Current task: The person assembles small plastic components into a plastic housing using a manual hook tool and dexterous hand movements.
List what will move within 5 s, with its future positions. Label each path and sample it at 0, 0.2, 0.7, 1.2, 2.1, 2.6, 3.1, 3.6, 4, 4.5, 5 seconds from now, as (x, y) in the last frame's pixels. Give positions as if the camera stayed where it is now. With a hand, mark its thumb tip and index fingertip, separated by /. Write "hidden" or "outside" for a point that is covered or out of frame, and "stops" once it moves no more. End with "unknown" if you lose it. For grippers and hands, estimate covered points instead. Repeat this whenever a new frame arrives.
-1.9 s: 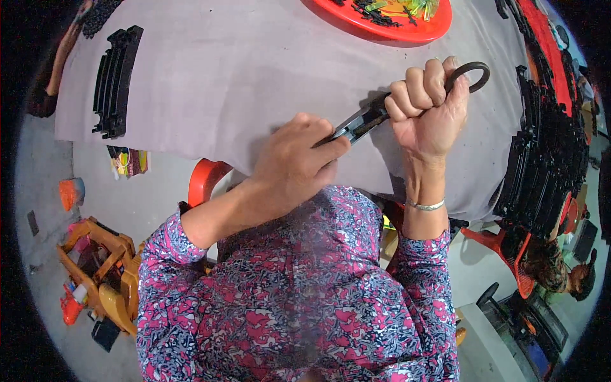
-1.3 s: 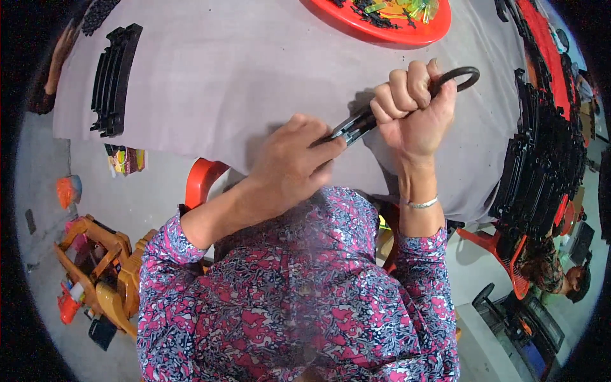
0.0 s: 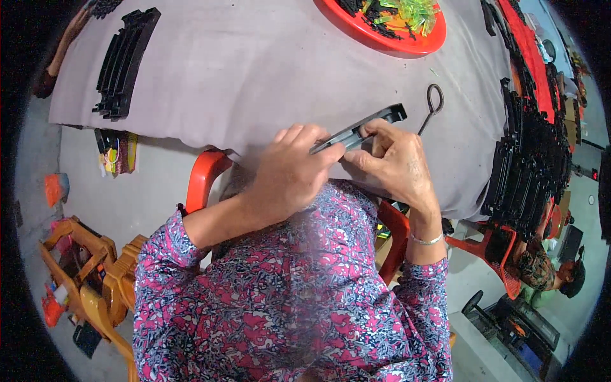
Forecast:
black plastic housing: (351, 135) (353, 133) (310, 96) (144, 54) stops
left hand: (323, 165)/(340, 146) (321, 162)/(339, 144) (285, 130)/(300, 109) (152, 73)/(145, 64) (158, 78)/(130, 57) (309, 76)/(318, 53) (305, 64)/(309, 44) (304, 66)/(311, 41) (290, 74)/(298, 40) (265, 91)/(268, 55) (254, 104)/(251, 68)
right hand: (356, 156)/(365, 136) (358, 153)/(361, 137) (337, 121)/(341, 86) (327, 122)/(326, 116) (328, 122)/(326, 117) (432, 83)/(432, 78) (437, 65)/(442, 61) (453, 43)/(465, 40) (503, 54)/(515, 55) (520, 79)/(540, 94) (520, 96)/(522, 94)

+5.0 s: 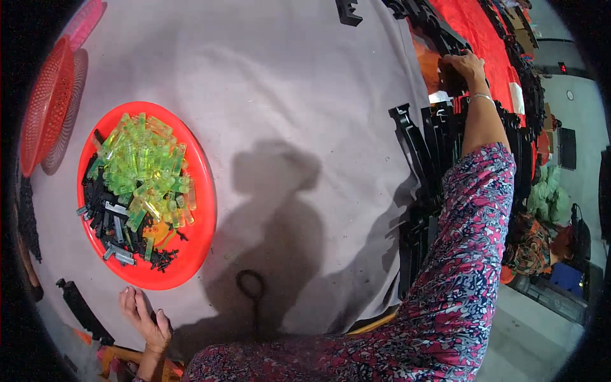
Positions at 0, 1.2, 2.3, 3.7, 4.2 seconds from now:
black plastic housing: hidden hidden hidden (456, 39) (290, 196)
black plastic housing: (449, 40) (253, 169) (247, 197) stops
black plastic housing: hidden (347, 144) (304, 217) stops
black plastic housing: hidden (389, 141) (341, 156) stops
black plastic housing: hidden (408, 176) (397, 162) stops
black plastic housing: hidden (440, 51) (440, 51) (445, 39) (317, 224)
left hand: (155, 311)/(135, 290) (153, 300)/(134, 276) (153, 311)/(133, 289) stops
right hand: (446, 58)/(447, 52) (283, 210)/(302, 178) (458, 69)/(470, 78) (442, 20)/(454, 34) (372, 154)/(331, 99)

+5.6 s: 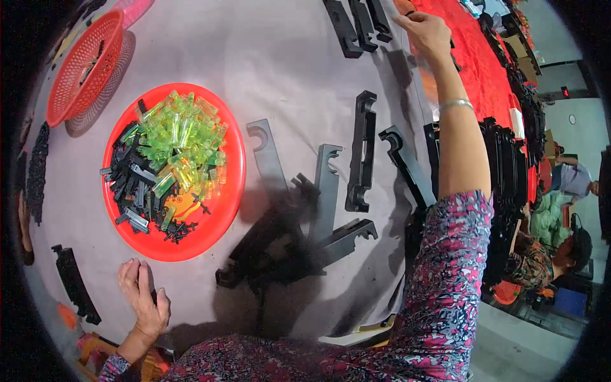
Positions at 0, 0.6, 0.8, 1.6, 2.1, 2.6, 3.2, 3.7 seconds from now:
black plastic housing: (263, 234) (263, 234) (263, 234) (263, 234) (263, 234) (263, 234) (229, 253) (216, 258)
black plastic housing: (365, 21) (372, 20) (368, 26) (249, 190) (219, 211) stops
black plastic housing: (342, 27) (342, 27) (342, 27) (342, 27) (345, 26) (264, 212) (329, 243) (254, 189)
left hand: (158, 291)/(142, 263) (161, 299)/(144, 270) (161, 296)/(144, 268) (160, 288)/(143, 258) (167, 291)/(150, 264) (165, 272)/(151, 253) (196, 309)/(186, 293) (178, 322)/(177, 302)
right hand: (391, 17)/(405, 21) (358, 25)/(388, 20) (358, 31)/(381, 22) (331, 134)/(354, 109) (336, 28)/(353, 36) (273, 289)/(282, 255) (334, 297)/(339, 286) (228, 309)/(229, 290)

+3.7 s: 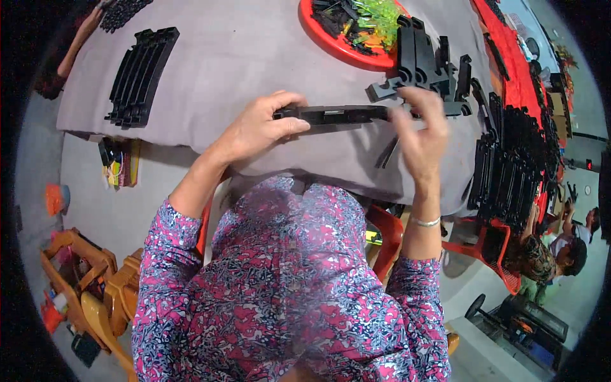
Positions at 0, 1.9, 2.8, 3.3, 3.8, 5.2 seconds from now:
black plastic housing: (334, 115) (336, 149) (337, 150) (338, 150) (343, 147) (347, 153)
left hand: (305, 126)/(306, 113) (311, 146)/(315, 127) (314, 144)/(319, 126) (314, 145)/(319, 126) (314, 143)/(319, 124) (337, 147)/(342, 136)
right hand: (391, 113)/(407, 92) (332, 34)/(334, 30) (376, 15)/(378, 19) (375, 30)/(370, 20) (374, 43)/(372, 36) (353, 149)/(354, 143)

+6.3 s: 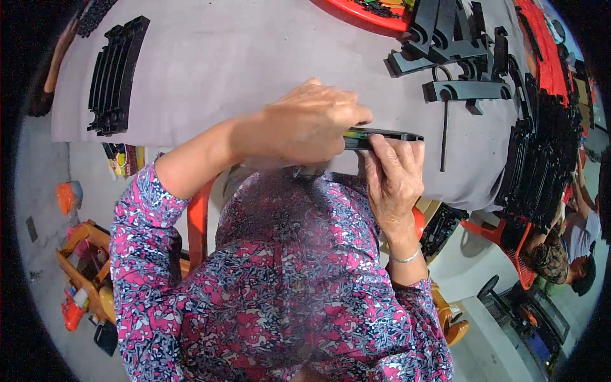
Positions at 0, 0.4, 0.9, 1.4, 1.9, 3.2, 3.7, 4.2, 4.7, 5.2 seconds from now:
black plastic housing: (363, 139) (365, 136) (362, 132) (356, 126) (360, 129) (355, 123) (345, 125) (345, 128) (356, 134) (358, 129)
small green level vial: (351, 135) (355, 133) (349, 127) (346, 123) (354, 124) (350, 119) (350, 122) (350, 125) (350, 128) (353, 122)
left hand: (332, 135)/(358, 120) (336, 136)/(362, 118) (340, 128)/(355, 113) (325, 119)/(340, 108) (336, 120)/(362, 94) (336, 119)/(355, 106) (318, 137)/(334, 100) (318, 134)/(336, 108) (316, 142)/(334, 118) (320, 135)/(336, 110)
right hand: (367, 153)/(373, 137) (365, 150)/(372, 135) (364, 150)/(363, 131) (366, 142)/(364, 128) (370, 142)/(369, 129) (367, 139)/(364, 125) (351, 141)/(352, 128) (346, 145)/(344, 132) (442, 130)/(450, 120) (442, 140)/(445, 135)

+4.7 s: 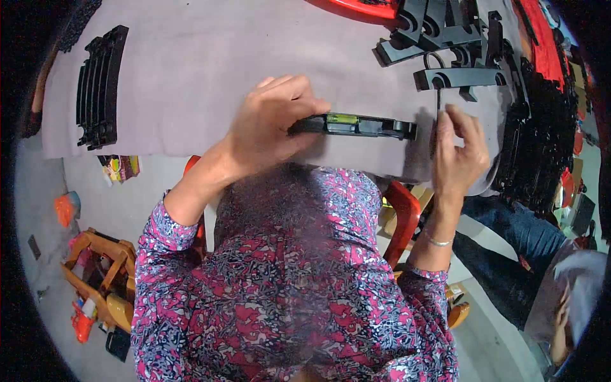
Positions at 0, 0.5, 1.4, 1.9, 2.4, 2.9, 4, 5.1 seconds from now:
metal hook tool with loop handle: (438, 100) (435, 115) (438, 128) (436, 118) (411, 120) (410, 123) (486, 118) (425, 130)
left hand: (309, 135)/(326, 110) (312, 128)/(328, 102) (312, 125)/(321, 101) (324, 129)/(328, 103) (326, 131)/(328, 108) (327, 132)/(330, 111) (319, 138)/(327, 114) (308, 136)/(312, 115)
right hand: (437, 118)/(445, 108) (436, 126)/(440, 121) (453, 130)/(447, 123) (497, 94)/(435, 121) (452, 83)/(414, 126) (459, 89)/(424, 131) (526, 94)/(496, 116) (433, 62)/(431, 57)

